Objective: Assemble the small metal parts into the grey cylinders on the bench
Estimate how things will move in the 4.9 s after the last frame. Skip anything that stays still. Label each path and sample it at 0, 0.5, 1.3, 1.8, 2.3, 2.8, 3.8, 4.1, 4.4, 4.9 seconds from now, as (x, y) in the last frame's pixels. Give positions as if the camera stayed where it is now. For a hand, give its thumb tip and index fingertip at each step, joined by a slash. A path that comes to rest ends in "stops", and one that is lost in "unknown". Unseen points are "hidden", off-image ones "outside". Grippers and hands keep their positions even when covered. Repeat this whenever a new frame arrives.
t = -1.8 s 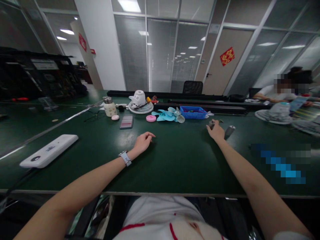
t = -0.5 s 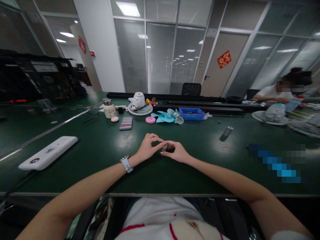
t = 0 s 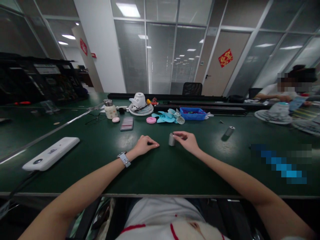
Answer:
grey metal cylinder: (171, 139) (184, 130) (208, 124) (208, 126) (208, 126) (208, 126) (164, 144) (163, 144) (183, 128) (211, 125)
small metal part: (159, 146) (159, 146) (157, 145) (155, 145) (209, 119) (208, 120) (178, 129) (162, 134) (161, 145) (158, 146)
left hand: (158, 145)/(159, 145) (158, 146)/(159, 146) (157, 137)/(158, 138) (154, 134)/(154, 136) (154, 136)/(154, 138) (155, 137)/(155, 138) (164, 143)/(165, 141) (160, 136)/(161, 135) (159, 146)/(158, 144) (155, 136)/(157, 137)
right hand: (175, 136)/(174, 132) (180, 131)/(182, 126) (203, 123)/(209, 117) (156, 147)/(155, 146) (210, 118)/(211, 119) (210, 120)/(210, 121) (159, 152)/(160, 145) (159, 152)/(160, 144) (178, 130)/(180, 126) (206, 125)/(213, 123)

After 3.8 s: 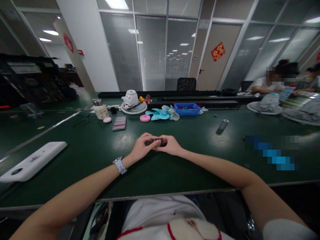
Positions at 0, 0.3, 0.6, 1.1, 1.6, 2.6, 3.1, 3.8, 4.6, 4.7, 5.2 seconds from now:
grey metal cylinder: (158, 143) (158, 143) (177, 124) (206, 120) (205, 121) (205, 121) (205, 121) (207, 120) (160, 142) stops
small metal part: (172, 127) (155, 133) (155, 144) (152, 145) (152, 145) (205, 116) (205, 115) hidden hidden (159, 139) (154, 136)
left hand: (158, 142)/(160, 139) (154, 134)/(155, 133) (154, 144)/(153, 143) (149, 135)/(152, 136) (147, 134)/(149, 136) (149, 135)/(150, 137) (149, 135)/(150, 137) (149, 136)/(150, 137) (157, 141)/(158, 137) (157, 140)/(158, 138) (153, 137)/(154, 136)
right hand: (154, 151)/(155, 144) (154, 151)/(155, 143) (172, 127)/(174, 123) (201, 120)/(208, 117) (151, 150)/(149, 145) (206, 116)/(206, 115) (208, 117)/(205, 115) (202, 121)/(206, 117) (158, 148)/(156, 138) stops

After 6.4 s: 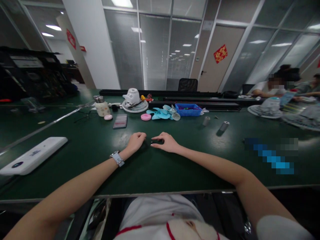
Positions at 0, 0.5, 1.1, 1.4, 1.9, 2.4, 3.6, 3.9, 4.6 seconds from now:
grey metal cylinder: (206, 121) (206, 121) (206, 121) (207, 120) (164, 136) (161, 142) (206, 121) stops
small metal part: (151, 143) (200, 112) (206, 116) (199, 119) (184, 126) (162, 135) (153, 143) (151, 142) (207, 116)
left hand: (145, 134)/(144, 141) (145, 135)/(144, 141) (146, 134)/(145, 142) (147, 134)/(146, 142) (157, 138)/(158, 134) (160, 135)/(160, 135) (145, 131)/(145, 131) (146, 132)/(146, 133) (147, 131)/(147, 133)
right hand: (152, 144)/(152, 138) (199, 113)/(200, 113) (207, 116)/(208, 117) (203, 121)/(206, 121) (163, 142)/(161, 135) (158, 149)/(157, 142) (184, 123)/(187, 117) (151, 144)/(151, 141) (208, 115)/(209, 116)

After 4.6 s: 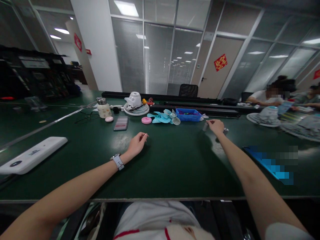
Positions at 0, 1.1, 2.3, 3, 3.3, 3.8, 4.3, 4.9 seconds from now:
grey metal cylinder: (206, 127) (204, 126) (166, 145) (207, 127) stops
small metal part: (207, 121) hidden (155, 147) (153, 147) (153, 147) (152, 146) (207, 121) (206, 122)
left hand: (147, 135)/(148, 137) (150, 137)/(150, 137) (154, 147)/(154, 147) (147, 138)/(145, 142) (146, 139)/(145, 141) (146, 139)/(145, 142) (146, 140)/(146, 142) (150, 140)/(147, 143)
right hand: (208, 121)/(209, 122) (198, 126)/(201, 127) (162, 149)/(163, 142) (203, 128)/(208, 126) (180, 130)/(184, 122) (153, 147)/(153, 145) (209, 121)/(209, 121) (207, 122)/(208, 122)

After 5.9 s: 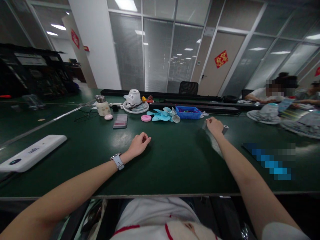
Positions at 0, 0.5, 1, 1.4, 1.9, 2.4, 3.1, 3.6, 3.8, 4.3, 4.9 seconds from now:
grey metal cylinder: (205, 125) (206, 125) (207, 125) (167, 139) (160, 145) (180, 130) (204, 126) stops
small metal part: (206, 119) hidden hidden hidden (163, 139) (154, 143) (152, 144) (154, 147) (168, 136) (205, 118) (204, 119)
left hand: (150, 138)/(147, 141) (151, 138)/(148, 141) (151, 139)/(148, 140) (157, 141)/(157, 137) (161, 139)/(161, 138) (152, 144)/(153, 143) (149, 134)/(148, 135) (150, 135)/(149, 137) stops
right hand: (208, 120)/(208, 121) (203, 124)/(209, 121) (202, 125)/(206, 125) (165, 142)/(166, 136) (158, 150)/(158, 143) (178, 132)/(179, 128) (184, 128)/(186, 121) (156, 151)/(151, 150) (172, 137)/(168, 135) (207, 121)/(205, 118) (207, 121)/(206, 119)

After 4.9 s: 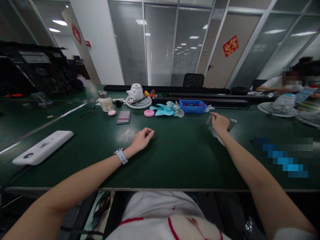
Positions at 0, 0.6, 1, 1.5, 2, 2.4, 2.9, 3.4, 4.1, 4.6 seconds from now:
grey metal cylinder: (209, 120) (209, 121) (211, 119) (208, 120) (164, 141) (164, 142) (181, 126) (213, 120) stops
small metal part: (210, 113) hidden hidden hidden (165, 137) (166, 136) (159, 143) (157, 142) (157, 143) (209, 109)
left hand: (154, 132)/(153, 133) (154, 133)/(153, 134) (154, 133)/(153, 134) (155, 134)/(154, 133) (162, 139)/(165, 135) (164, 136)/(164, 136) (158, 143)/(159, 142) (156, 133)/(157, 136) (153, 132)/(152, 133) (154, 133)/(153, 133)
right hand: (213, 115)/(212, 113) (209, 120)/(210, 115) (208, 120)/(214, 113) (203, 121)/(207, 120) (161, 148)/(163, 142) (161, 148)/(163, 141) (179, 129)/(181, 125) (208, 120)/(216, 117) (161, 147)/(154, 145) (211, 111)/(211, 109)

